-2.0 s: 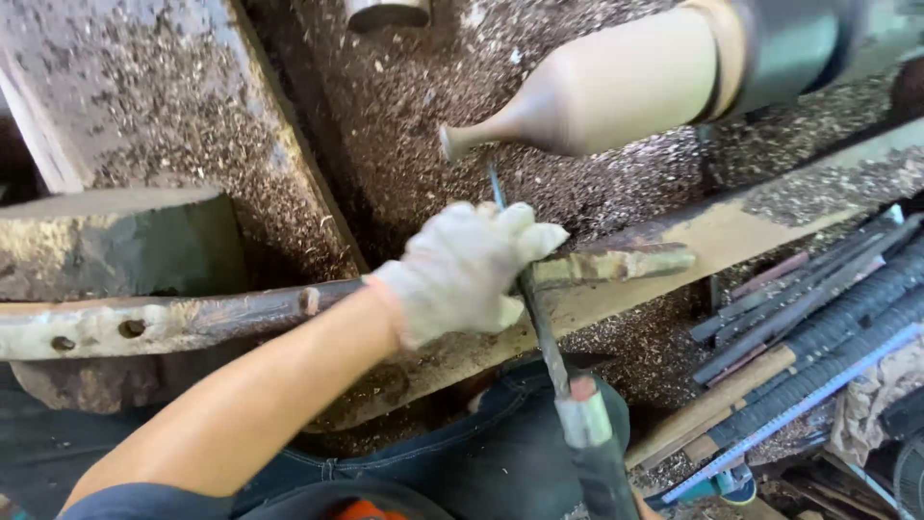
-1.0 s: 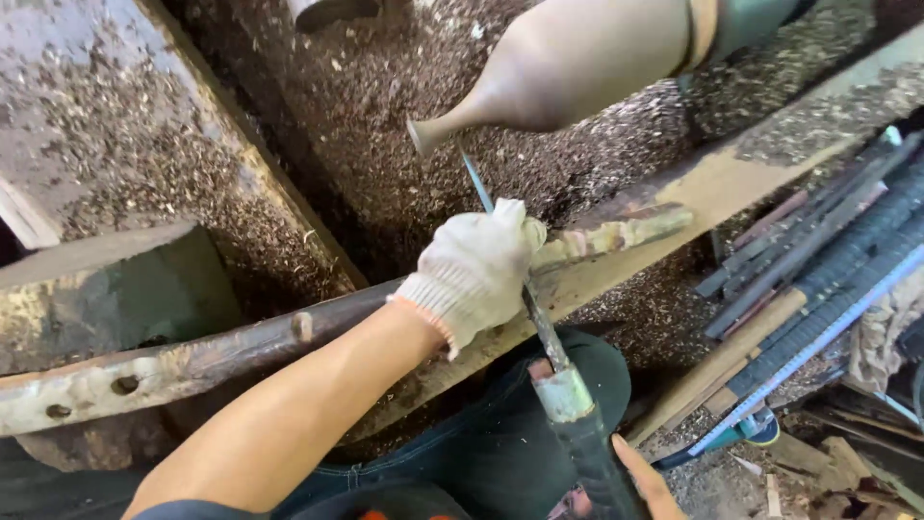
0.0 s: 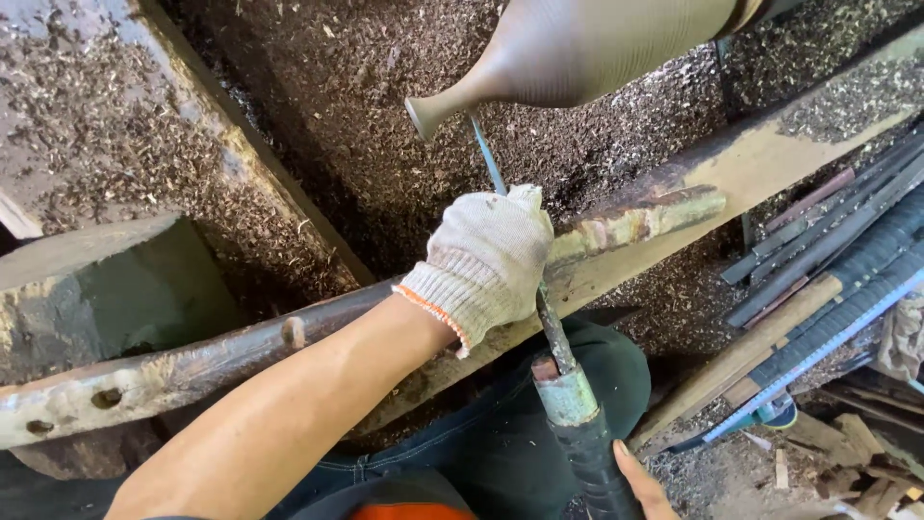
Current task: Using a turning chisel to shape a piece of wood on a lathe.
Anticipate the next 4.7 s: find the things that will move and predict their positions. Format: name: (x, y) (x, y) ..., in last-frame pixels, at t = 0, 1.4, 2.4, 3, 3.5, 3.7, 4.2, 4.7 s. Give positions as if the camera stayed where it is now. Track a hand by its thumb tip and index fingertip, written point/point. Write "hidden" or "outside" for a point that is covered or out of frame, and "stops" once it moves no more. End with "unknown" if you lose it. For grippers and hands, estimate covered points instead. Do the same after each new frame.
long turning chisel with black wrapped handle: (562, 354) (538, 348) (542, 356) (554, 345) (554, 345) (553, 349) (547, 358) (542, 361)
left hand: (526, 271)/(520, 224) (529, 272)/(536, 227) (519, 295)/(526, 255) (528, 296)/(525, 244) (527, 297)/(522, 244) (524, 298)/(524, 248) (520, 301)/(528, 243) (522, 302)/(528, 260)
right hand: (621, 449)/(591, 453) (558, 517)/(561, 472) (578, 453)/(550, 463) (600, 436)/(573, 444) (601, 439)/(571, 448) (594, 447)/(565, 451) (581, 464)/(544, 481) (568, 471)/(538, 476)

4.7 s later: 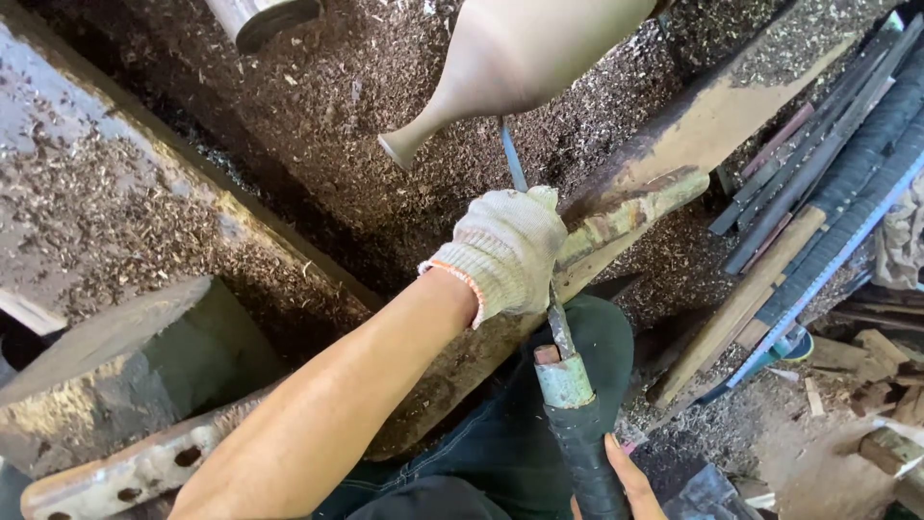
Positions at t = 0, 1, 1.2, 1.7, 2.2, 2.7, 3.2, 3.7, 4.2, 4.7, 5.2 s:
long turning chisel with black wrapped handle: (562, 339) (568, 332) (564, 336) (570, 340) (581, 320) (584, 306) (592, 330) (592, 324) (581, 328) stops
left hand: (532, 289)/(528, 250) (532, 289)/(522, 248) (530, 283)/(523, 246) (529, 279)/(527, 241) (533, 283)/(522, 246) (537, 283)/(521, 245) (555, 251)/(576, 216) (555, 270)/(543, 231) (553, 281)/(545, 242) (549, 277)/(542, 246) (545, 280)/(539, 254)
right hand: (609, 437)/(582, 449) (627, 420)/(600, 433) (619, 427)/(595, 436) (625, 438)/(592, 447) (651, 403)/(618, 416) (659, 373)/(635, 397) (656, 445)/(646, 407) (661, 444)/(642, 410) (631, 415)/(604, 439) (647, 406)/(617, 429) (629, 459)/(636, 407)

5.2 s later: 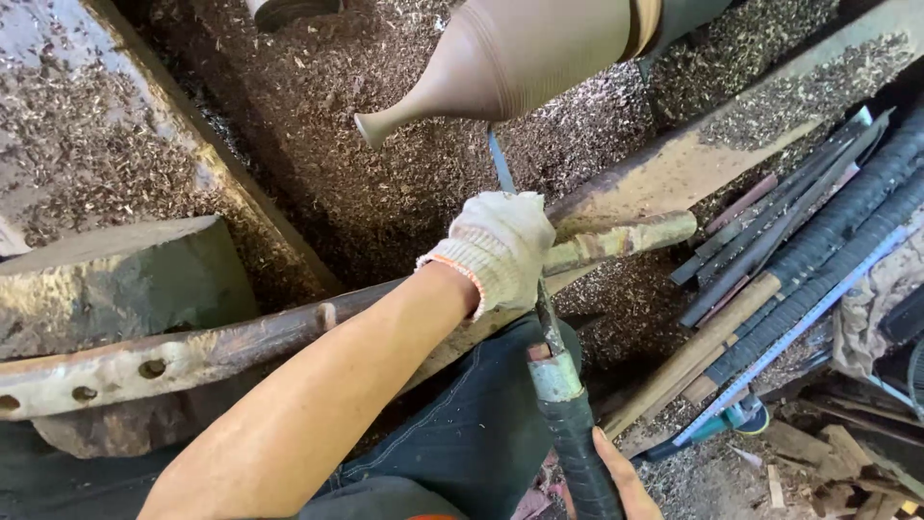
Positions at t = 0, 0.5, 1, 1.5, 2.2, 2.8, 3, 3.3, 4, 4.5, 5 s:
long turning chisel with black wrapped handle: (552, 338) (544, 343) (543, 343) (550, 327) (535, 330) (525, 325) (531, 325) (542, 321) (557, 317) (554, 322) (538, 328)
right hand: (579, 488)/(592, 436) (576, 484)/(562, 449) (582, 436)/(554, 452) (609, 425)/(578, 436) (571, 422)/(542, 446) (548, 415)/(522, 427) (558, 411)/(531, 425) (584, 408)/(558, 417) (615, 444)/(615, 400) (602, 429)/(577, 422) (533, 484)/(560, 424)

